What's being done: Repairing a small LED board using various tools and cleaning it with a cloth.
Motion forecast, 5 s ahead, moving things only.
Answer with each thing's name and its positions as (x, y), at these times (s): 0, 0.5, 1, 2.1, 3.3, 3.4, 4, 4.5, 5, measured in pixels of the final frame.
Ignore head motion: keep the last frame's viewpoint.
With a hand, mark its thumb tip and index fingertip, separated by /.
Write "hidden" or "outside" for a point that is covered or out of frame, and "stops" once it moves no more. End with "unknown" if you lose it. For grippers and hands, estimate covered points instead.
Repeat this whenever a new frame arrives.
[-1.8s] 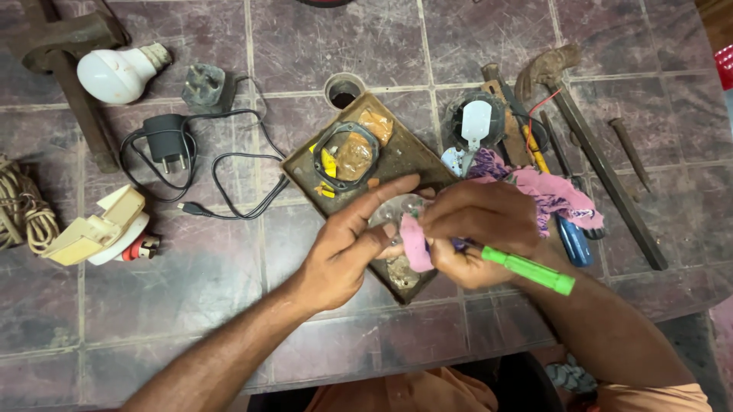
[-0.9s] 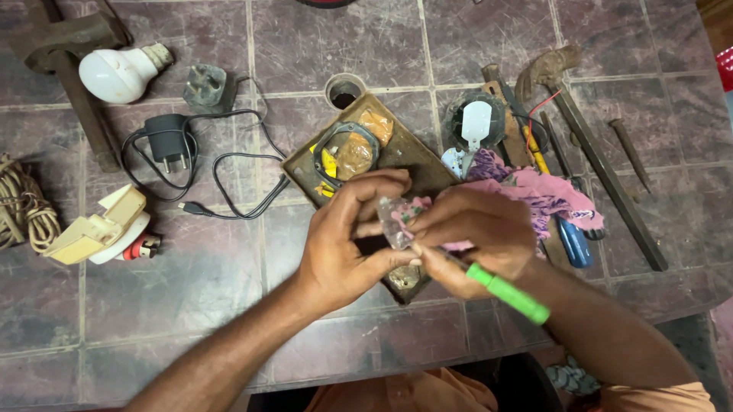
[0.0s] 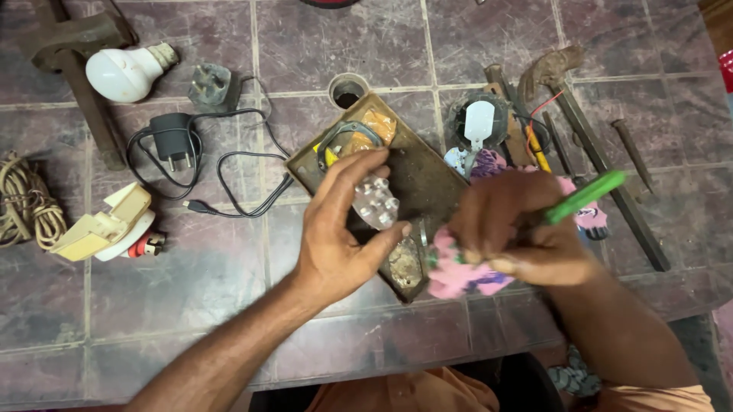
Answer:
clear round plastic LED lens: (376, 201) (382, 214) (382, 220) (382, 216) (393, 218) (391, 216) (406, 239) (394, 229) (394, 227)
pink patterned cloth: (487, 252) (521, 198) (510, 201) (514, 201) (522, 199) (521, 200) (483, 255) (467, 247) (522, 197)
green-handled screwdriver: (557, 213) (481, 248) (456, 296) (470, 299) (490, 265) (487, 270) (595, 195) (539, 215) (489, 262)
left hand: (405, 228)/(383, 154) (406, 236)/(391, 163) (397, 237)/(385, 164) (401, 237)/(383, 157) (415, 265)/(404, 165) (415, 264)/(403, 163) (409, 265)/(415, 174) (385, 263)/(416, 174) (406, 257)/(417, 192)
right hand: (496, 263)/(495, 257) (413, 243)/(417, 237) (406, 261)/(405, 247) (409, 262)/(415, 257) (419, 250)/(430, 250) (418, 257)/(425, 258) (522, 241)/(521, 235) (463, 239)/(467, 229) (417, 242)/(428, 236)

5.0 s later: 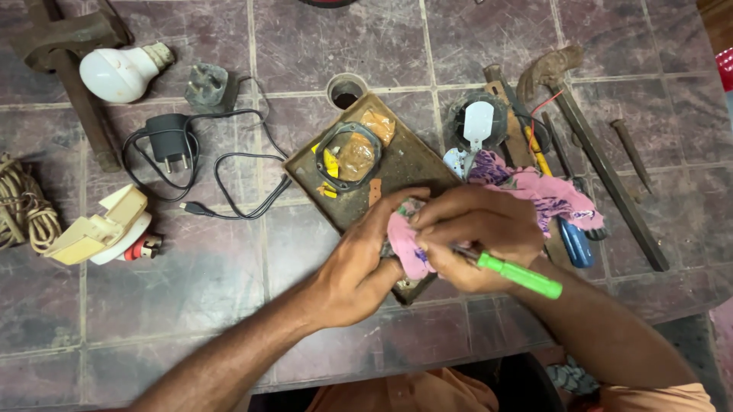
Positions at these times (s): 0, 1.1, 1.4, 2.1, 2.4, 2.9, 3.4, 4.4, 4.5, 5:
clear round plastic LED lens: (395, 227) (365, 223) (359, 216) (371, 242) (360, 231) (367, 232) (369, 233) (341, 210) (342, 208) (346, 215)
pink patterned cloth: (525, 197) (467, 239) (467, 238) (468, 254) (470, 255) (468, 260) (468, 260) (460, 238) (455, 238) (528, 196)
green-handled screwdriver: (490, 262) (522, 202) (538, 195) (509, 214) (518, 212) (511, 218) (505, 235) (488, 202) (474, 212) hidden
left hand: (407, 256)/(418, 192) (402, 238)/(400, 203) (397, 222)/(390, 204) (401, 249)/(407, 231) (390, 235)/(399, 207) (405, 232)/(405, 226) (405, 239)/(407, 233) (381, 203)/(379, 194) (379, 201)/(379, 190) (388, 209)/(388, 201)
right hand: (418, 242)/(429, 236) (451, 207)/(456, 197) (461, 205)/(467, 195) (446, 253)/(448, 236) (444, 233)/(453, 223) (438, 245)/(451, 233) (432, 243)/(443, 234) (453, 214)/(438, 195) (448, 214)/(438, 195) (432, 219)/(428, 218)

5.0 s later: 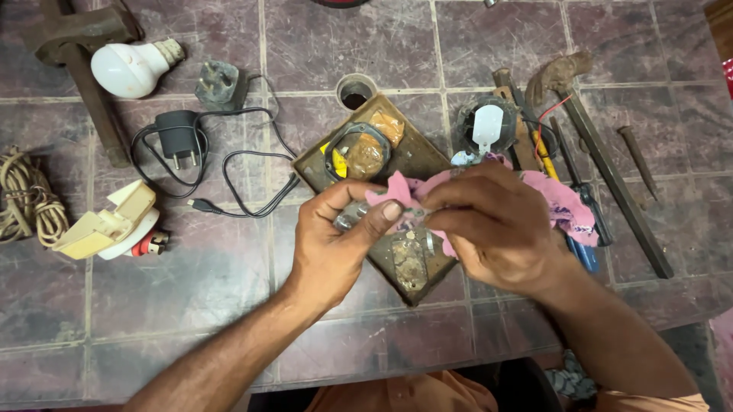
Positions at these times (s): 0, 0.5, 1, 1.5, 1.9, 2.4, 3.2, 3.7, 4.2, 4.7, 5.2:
clear round plastic LED lens: (353, 215) (371, 239) (376, 237) (368, 215) (367, 218) (362, 216) (363, 217) (370, 222) (370, 211) (377, 217) (369, 215)
pink patterned cloth: (536, 200) (550, 205) (559, 207) (551, 208) (546, 207) (534, 208) (549, 205) (530, 205) (534, 205) (531, 205) (550, 205)
left hand: (395, 210)/(395, 202) (418, 246)/(407, 233) (411, 236)/(420, 221) (390, 215)/(391, 179) (342, 199)/(387, 175) (343, 197)/(375, 184) (350, 190)/(386, 180) (364, 201)/(393, 188) (359, 184)/(389, 175) (356, 195)/(387, 183) (333, 186)/(382, 181)
right hand: (439, 221)/(436, 220) (431, 245)/(439, 232) (425, 274)/(447, 241) (435, 219)/(430, 194) (436, 218)/(433, 194) (416, 229)/(399, 217) (435, 223)/(423, 212) (420, 232)/(408, 219) (417, 230)/(407, 215) (407, 238)/(398, 225) (438, 230)/(431, 217)

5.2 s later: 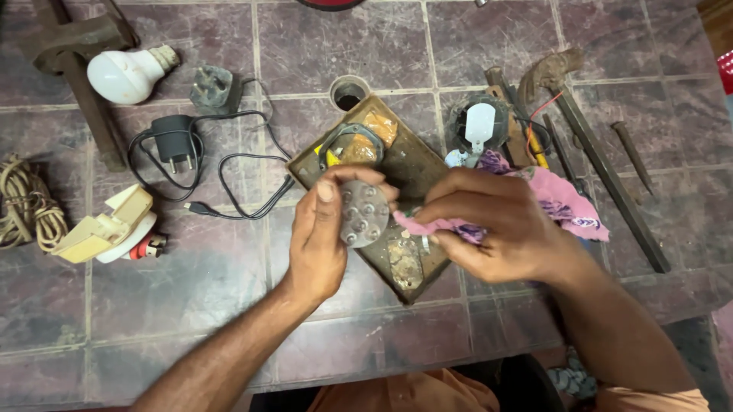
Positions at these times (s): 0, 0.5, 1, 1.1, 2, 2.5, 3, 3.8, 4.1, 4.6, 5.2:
clear round plastic LED lens: (362, 214) (371, 227) (373, 228) (377, 234) (367, 229) (367, 224) (365, 222) (383, 231) (381, 241) (379, 249) (375, 212)
pink patterned cloth: (541, 200) (527, 194) (532, 196) (534, 196) (540, 194) (526, 195) (536, 195) (529, 195) (544, 194) (528, 192) (554, 192)
left hand: (324, 186)/(375, 180) (345, 195)/(382, 197) (343, 194)/(381, 199) (350, 198)/(384, 208) (330, 192)/(373, 198) (328, 190)/(382, 195) (328, 198)/(374, 193) (382, 242)/(390, 224) (354, 226)/(387, 224) (347, 201)/(393, 232) (351, 193)/(396, 206)
right hand: (432, 228)/(424, 215) (430, 222)/(413, 224) (433, 226)/(407, 218) (439, 229)/(408, 222) (421, 209)/(412, 203) (426, 224)/(412, 217) (426, 213)/(406, 207) (430, 239)/(399, 231) (437, 215)/(415, 217) (426, 240)/(418, 238) (454, 199)/(448, 202)

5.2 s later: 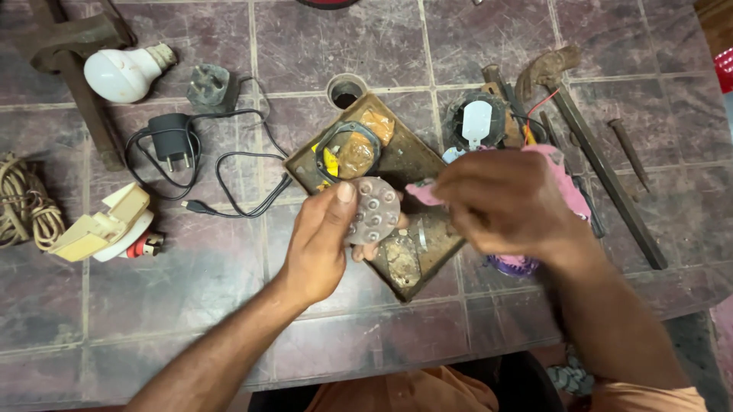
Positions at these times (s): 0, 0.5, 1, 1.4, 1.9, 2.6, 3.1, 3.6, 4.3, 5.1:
clear round plastic LED lens: (371, 211) (382, 203) (387, 191) (395, 206) (402, 212) (409, 193) (410, 203) (406, 212) (413, 199) (404, 214)
pink patterned cloth: (550, 189) (530, 193) (546, 192) (548, 192) (493, 220) (536, 194) (537, 189) (532, 191) (536, 191) (526, 190)
left hand: (347, 191)/(393, 204) (374, 210)/(393, 161) (398, 229)/(387, 149) (414, 243)/(399, 163) (417, 250)/(406, 169) (399, 225)/(401, 185) (377, 213)/(384, 206) (378, 219)/(376, 213) (380, 214)/(386, 210) (375, 219)/(380, 223)
right hand: (450, 196)/(444, 200) (421, 204)/(411, 186) (446, 198)/(427, 195) (442, 221)/(429, 213) (461, 182)/(443, 164) (417, 207)/(427, 163) (418, 212)/(424, 169) (415, 216)/(413, 177) (425, 212)/(424, 163) (418, 218)/(411, 178)

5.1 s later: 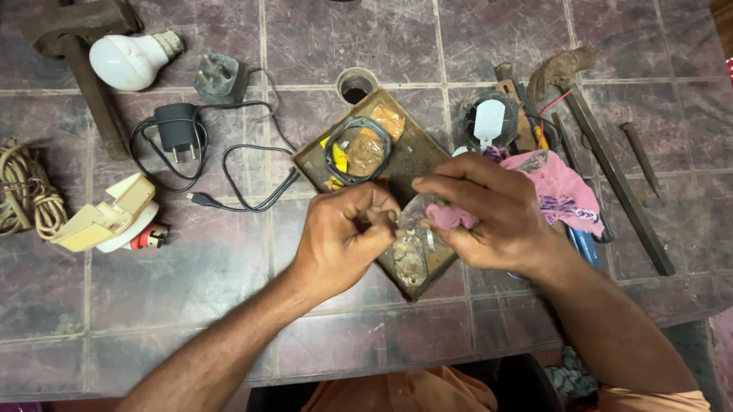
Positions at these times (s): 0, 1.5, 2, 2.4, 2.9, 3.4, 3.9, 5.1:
clear round plastic LED lens: (415, 213) (413, 210) (422, 199) (422, 199) (426, 194) (420, 199) (419, 202) (430, 206)
left hand: (384, 217)/(389, 221) (388, 218)/(385, 219) (393, 214)/(394, 210) (401, 219)/(393, 213) (396, 214)/(396, 204) (390, 216)/(396, 215) (391, 218)/(396, 217) (401, 221)/(405, 202)
right hand: (427, 218)/(423, 177) (428, 220)/(412, 170) (430, 212)/(423, 160) (429, 211)/(424, 158) (429, 208)/(430, 156) (430, 201)/(427, 163) (433, 206)/(428, 172) (445, 212)/(426, 164)

